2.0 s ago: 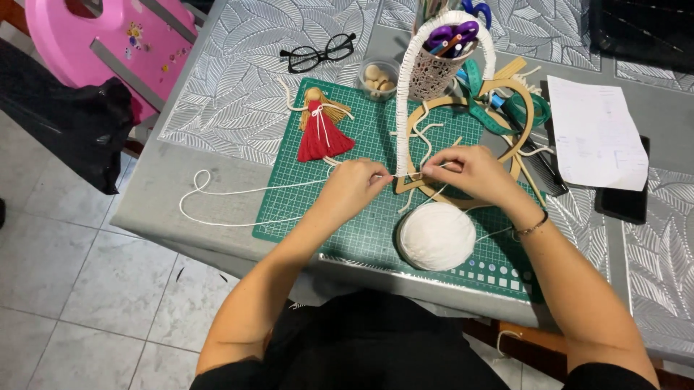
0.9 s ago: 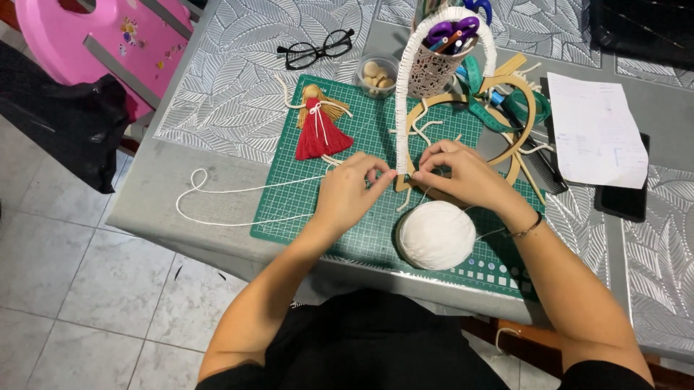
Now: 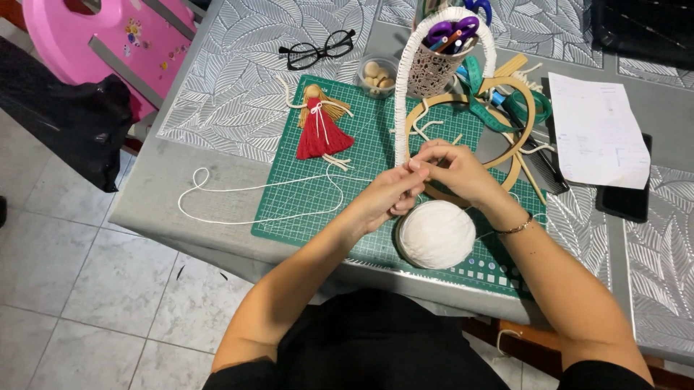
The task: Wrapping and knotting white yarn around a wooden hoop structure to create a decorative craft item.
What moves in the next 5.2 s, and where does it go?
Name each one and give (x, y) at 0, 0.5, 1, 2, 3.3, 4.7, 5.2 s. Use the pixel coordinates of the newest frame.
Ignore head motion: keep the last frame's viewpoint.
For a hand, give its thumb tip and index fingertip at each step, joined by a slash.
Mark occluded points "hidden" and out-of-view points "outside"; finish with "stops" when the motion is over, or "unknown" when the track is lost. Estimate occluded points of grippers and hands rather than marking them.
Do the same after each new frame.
left hand: (425, 170)/(425, 175) (391, 182)/(372, 207) (386, 176)/(379, 151) (385, 186)/(380, 186) (389, 181)/(386, 178) (388, 181)/(387, 181) (401, 181)/(399, 175)
right hand: (413, 167)/(411, 162) (407, 186)/(413, 177) (402, 183)/(412, 176) (399, 182)/(409, 165) (401, 184)/(408, 167) (402, 184)/(407, 160) (411, 182)/(410, 150)

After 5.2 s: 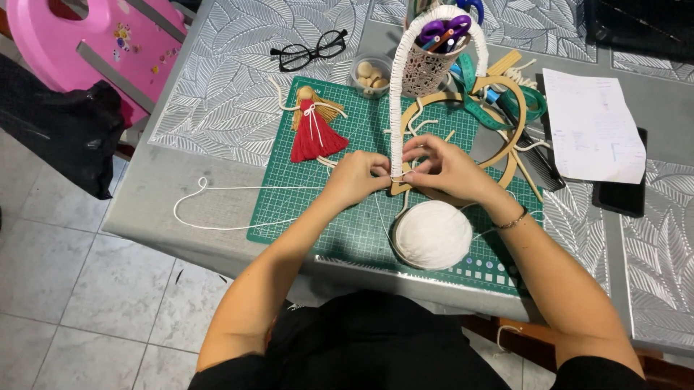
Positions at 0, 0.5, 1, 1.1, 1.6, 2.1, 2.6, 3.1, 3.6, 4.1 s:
long strand of white yarn: (262, 187) (263, 188) (265, 191) (264, 192) (264, 193) (266, 194) (467, 146) (459, 152) (400, 174) (404, 167)
left hand: (396, 181)/(394, 174) (394, 181)/(398, 172) (394, 187)/(398, 171) (400, 190)/(398, 175) (401, 179)/(396, 175) (401, 182)/(395, 178) (395, 176)/(390, 175) (395, 179)/(384, 169) (383, 179)/(378, 168) (381, 177)/(380, 176)
right hand: (405, 182)/(403, 149) (406, 186)/(397, 157) (407, 185)/(405, 157) (408, 185)/(407, 155) (415, 175)/(418, 167) (406, 181)/(409, 179) (548, 109)/(559, 136) (473, 160)/(481, 150) (404, 178)/(411, 170) (416, 168)/(422, 162)

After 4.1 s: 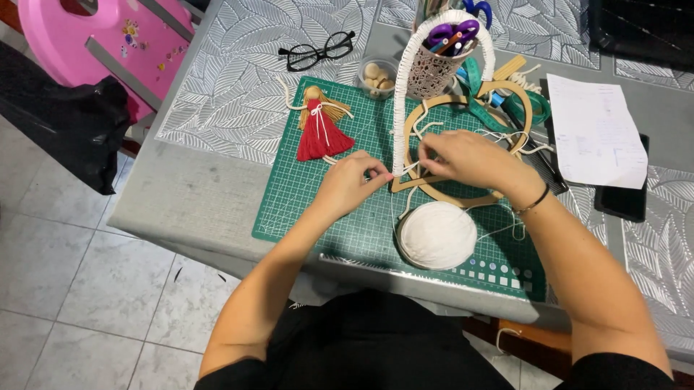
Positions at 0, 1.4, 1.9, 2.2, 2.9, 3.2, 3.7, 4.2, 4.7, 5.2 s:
long strand of white yarn: (410, 168) (404, 177) (391, 173) (400, 176) (398, 175) (397, 174) (394, 189) (393, 189) (403, 181) (400, 178)
left hand: (387, 178)/(385, 177) (387, 181)/(390, 174) (378, 183)/(380, 163) (386, 179)/(390, 177) (390, 179)/(387, 170) (384, 178)/(384, 179) (391, 209)/(396, 205) (392, 172)/(395, 181) (393, 180)/(383, 185) (404, 188)/(389, 166)
right hand: (422, 169)/(427, 163) (416, 182)/(411, 165) (415, 179)/(415, 171) (412, 180)/(412, 176) (409, 180)/(409, 175) (411, 177)/(413, 176) (397, 177)/(394, 197) (395, 198)/(393, 201) (416, 188)/(416, 185) (409, 181)/(412, 178)

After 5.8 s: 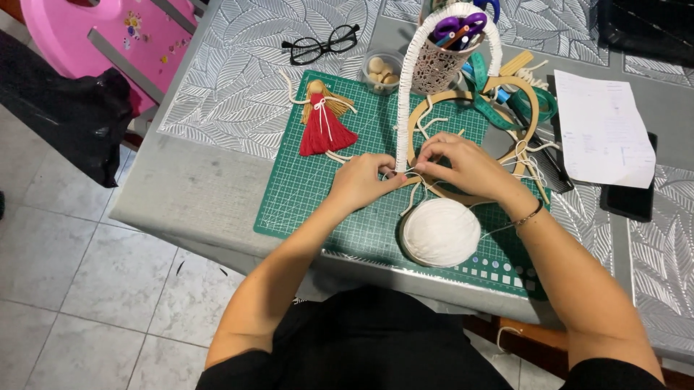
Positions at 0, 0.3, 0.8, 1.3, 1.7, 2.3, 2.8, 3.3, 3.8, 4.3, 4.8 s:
long strand of white yarn: (406, 173) (404, 172) (403, 174) (401, 173) (402, 174) (405, 171) (397, 175) (391, 176) (393, 179) (389, 180) (310, 179)
left hand: (407, 179)/(399, 174) (407, 178)/(399, 174) (408, 178)/(397, 172) (393, 180)/(396, 166) (393, 178)/(401, 164) (393, 180)/(392, 178) (395, 179)/(396, 180) (385, 175)/(388, 167) (391, 181)/(388, 180) (380, 174)/(388, 180) (248, 156)/(235, 170)
right hand: (419, 170)/(424, 169) (411, 177)/(415, 178) (413, 177)/(413, 167) (409, 176)/(416, 161) (406, 173)/(421, 158) (416, 177)/(409, 155) (403, 185)/(407, 178) (392, 184)/(418, 183) (392, 184)/(421, 182) (394, 183)/(425, 177) (403, 182)/(430, 179)

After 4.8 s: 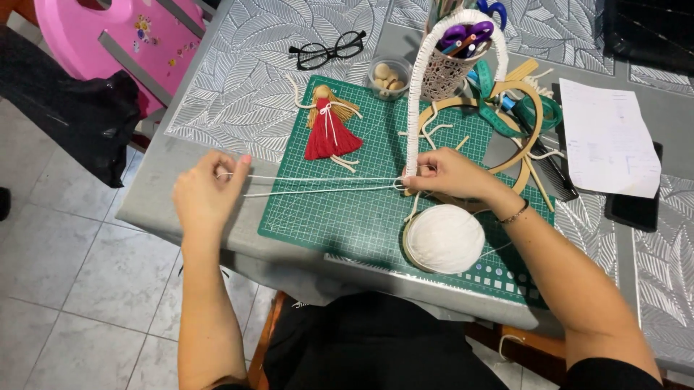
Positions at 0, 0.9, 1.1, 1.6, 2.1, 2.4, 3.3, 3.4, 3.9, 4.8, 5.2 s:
ball of white yarn: (446, 238) (446, 238) (446, 238) (446, 238) (446, 238) (446, 238) (447, 242) (451, 243) (461, 243) stops
long strand of white yarn: (314, 183) (322, 182) (333, 191) (305, 193) (305, 193) (304, 194) (307, 194) (307, 194) (307, 194) (444, 179) (443, 191)
left hand: (254, 159)/(240, 173) (254, 184)/(258, 170) (306, 188)/(300, 141) (395, 186)/(396, 177) (394, 184)/(393, 166) (398, 184)/(399, 175) (406, 219)/(435, 203) (405, 221)/(430, 209) (407, 231)/(410, 218) (436, 226)/(447, 222) (392, 228)/(391, 223)
right hand: (406, 188)/(434, 185) (408, 187)/(438, 181) (408, 188)/(439, 182) (434, 185)/(431, 176) (452, 179)/(452, 167) (418, 182)/(421, 178) (445, 272)/(426, 226) (447, 275)/(434, 223) (490, 286)/(498, 225) (496, 121)/(512, 122) (529, 136)/(539, 135)

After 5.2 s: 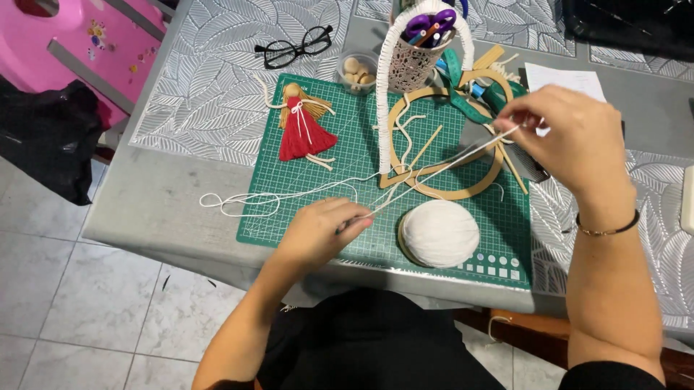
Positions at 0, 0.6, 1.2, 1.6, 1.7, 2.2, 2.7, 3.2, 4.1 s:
long strand of white yarn: (418, 182) (361, 179) (297, 192) (284, 193) (284, 195) (283, 195) (282, 193) (282, 194) (273, 196)
left hand: (370, 223)/(369, 218) (355, 199)/(355, 188) (396, 189)/(393, 170) (377, 185)/(374, 184) (372, 186)/(370, 184) (372, 179)/(366, 162) (370, 175)/(368, 176) (366, 183)/(364, 182) (373, 182)/(370, 182)
right hand: (497, 121)/(506, 119) (399, 174)/(404, 161) (399, 181)/(395, 159) (393, 187)/(396, 162) (392, 185)/(392, 157) (389, 181)/(392, 147) (389, 179)/(393, 146) (387, 180)/(392, 148) (394, 179)/(391, 146)

